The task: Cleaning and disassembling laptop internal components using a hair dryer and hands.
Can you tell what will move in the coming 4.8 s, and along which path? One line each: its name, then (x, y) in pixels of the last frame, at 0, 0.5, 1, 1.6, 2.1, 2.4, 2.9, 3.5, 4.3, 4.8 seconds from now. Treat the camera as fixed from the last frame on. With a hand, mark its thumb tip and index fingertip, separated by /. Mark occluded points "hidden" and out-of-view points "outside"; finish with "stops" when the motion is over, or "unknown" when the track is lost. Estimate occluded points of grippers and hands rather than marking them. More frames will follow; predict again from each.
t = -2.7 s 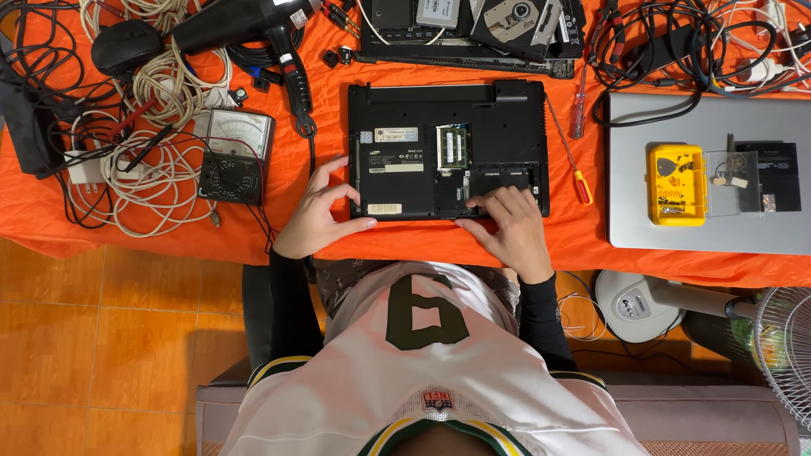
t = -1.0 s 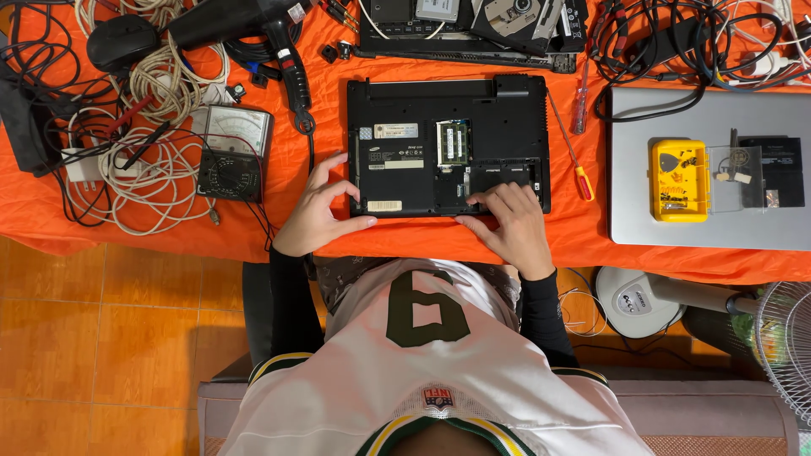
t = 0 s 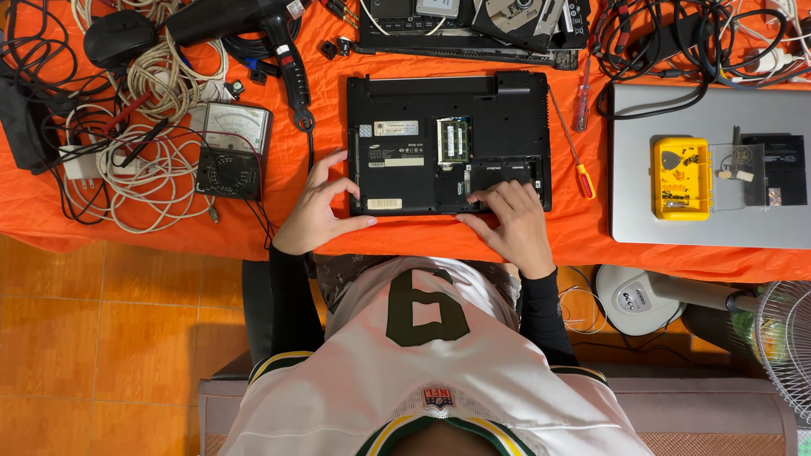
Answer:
black laptop bottom cover: (449, 144) (448, 145) (448, 139) (450, 135) (448, 135) (450, 135) (450, 135) (449, 136) (450, 136) (487, 134)
left hand: (372, 222)/(356, 199) (372, 224)/(357, 203) (376, 214)/(358, 193) (368, 176)/(339, 141) (389, 191)/(383, 171) (392, 191)/(389, 191) (394, 192)/(393, 182) (395, 192)/(394, 181) (402, 203)/(402, 191) (457, 232)/(427, 158)
right hand: (459, 219)/(477, 201) (458, 220)/(476, 202) (464, 215)/(481, 198) (469, 215)/(489, 197) (468, 216)/(487, 197) (469, 215)/(488, 195) (468, 214)/(485, 191) (468, 215)/(484, 192) (471, 216)/(488, 193) (532, 208)/(525, 172)

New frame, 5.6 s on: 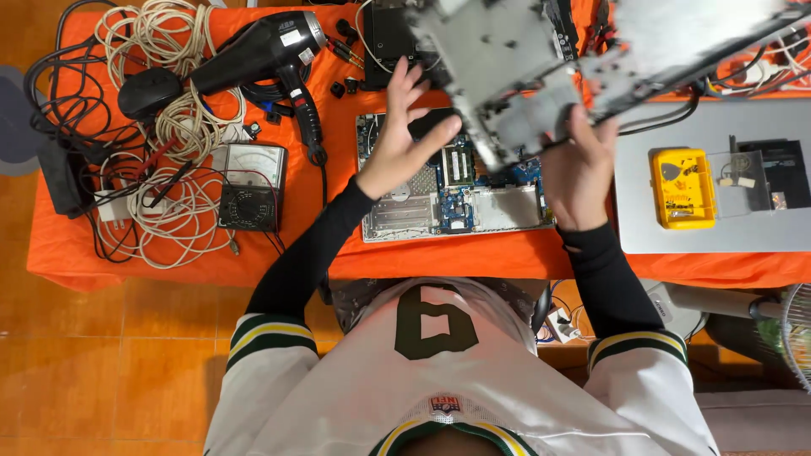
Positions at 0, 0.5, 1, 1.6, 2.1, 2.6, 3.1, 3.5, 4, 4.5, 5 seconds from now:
black laptop bottom cover: (583, 44) (446, 58) (452, 55) (455, 54) (452, 59) (453, 61) (450, 65) (449, 67) (460, 46) (455, 45) (430, 38)
left hand: (449, 132)/(411, 65) (359, 113)/(330, 74) (294, 265)/(312, 270) (255, 384)/(264, 362) (282, 381)/(286, 377) (273, 383)/(275, 361) (293, 379)/(285, 358) (308, 365)/(308, 365) (355, 65)/(329, 35) (332, 80)/(344, 70) (308, 75)/(324, 63)
right hand: (575, 114)/(592, 82) (475, 127)/(458, 117) (471, 127)/(458, 128) (477, 131)/(466, 131) (473, 130)/(460, 130) (475, 130)/(461, 127) (471, 131)/(460, 126) (469, 130)/(456, 127) (470, 119)/(457, 112) (460, 120)/(448, 108) (467, 112)/(457, 118)

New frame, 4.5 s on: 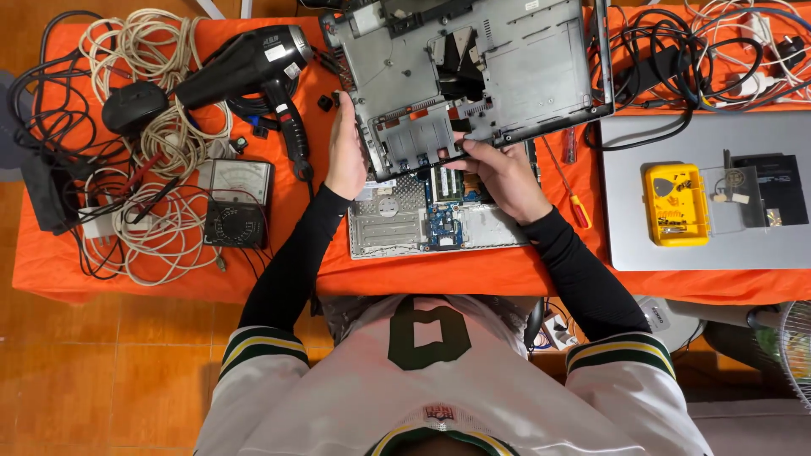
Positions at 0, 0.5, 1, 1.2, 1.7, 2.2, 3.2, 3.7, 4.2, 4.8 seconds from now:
black laptop bottom cover: (466, 68) (442, 63) (445, 73) (442, 73) (443, 73) (448, 76) (440, 80) stops
left hand: (342, 103)/(353, 91) (319, 100)/(334, 86) (320, 102)/(339, 88) (319, 110)/(321, 89) (326, 114)/(321, 89) (328, 114)/(324, 90) (340, 123)/(322, 93) (338, 124)/(322, 94) (338, 131)/(321, 98) (338, 132)/(324, 98)
right hand: (473, 145)/(460, 132) (480, 137)/(469, 142) (471, 147)/(461, 141) (468, 147)/(459, 146) (469, 147)/(466, 158) (470, 145)/(468, 148) (465, 149)/(469, 162) (467, 151)/(477, 172) (468, 151)/(481, 177) (468, 151)/(473, 175)

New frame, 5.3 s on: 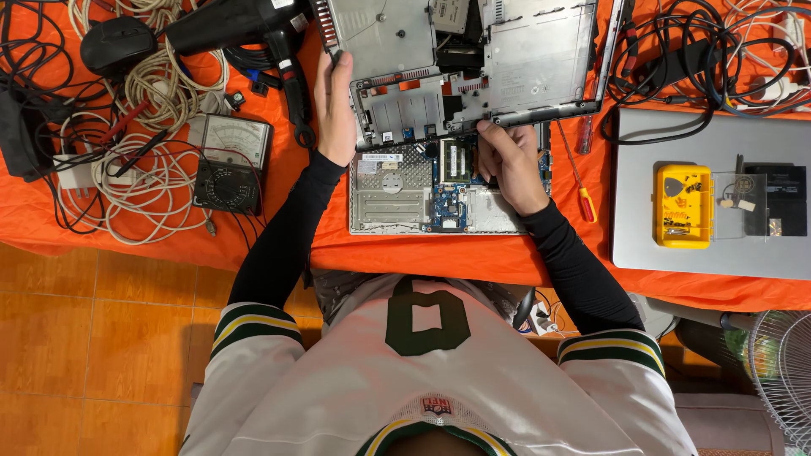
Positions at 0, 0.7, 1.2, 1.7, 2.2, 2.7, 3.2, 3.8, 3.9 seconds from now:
black laptop bottom cover: (464, 43) (463, 40) (463, 37) (466, 35) (463, 32) (456, 30) (471, 24) stops
left hand: (344, 72)/(340, 43) (344, 67)/(344, 39) (341, 65)/(337, 37) (342, 62)/(344, 37) (333, 54)/(339, 37) (309, 48)/(342, 30) (305, 101)/(390, 63) (333, 100)/(360, 99) (330, 102)/(355, 99)
right hand: (484, 125)/(484, 147) (484, 123)/(487, 151) (484, 121)/(489, 152) (487, 120)/(490, 151) (484, 119)/(490, 154) (517, 109)/(505, 137) (538, 110)/(519, 118) (535, 109)/(516, 125) (531, 109)/(511, 122)

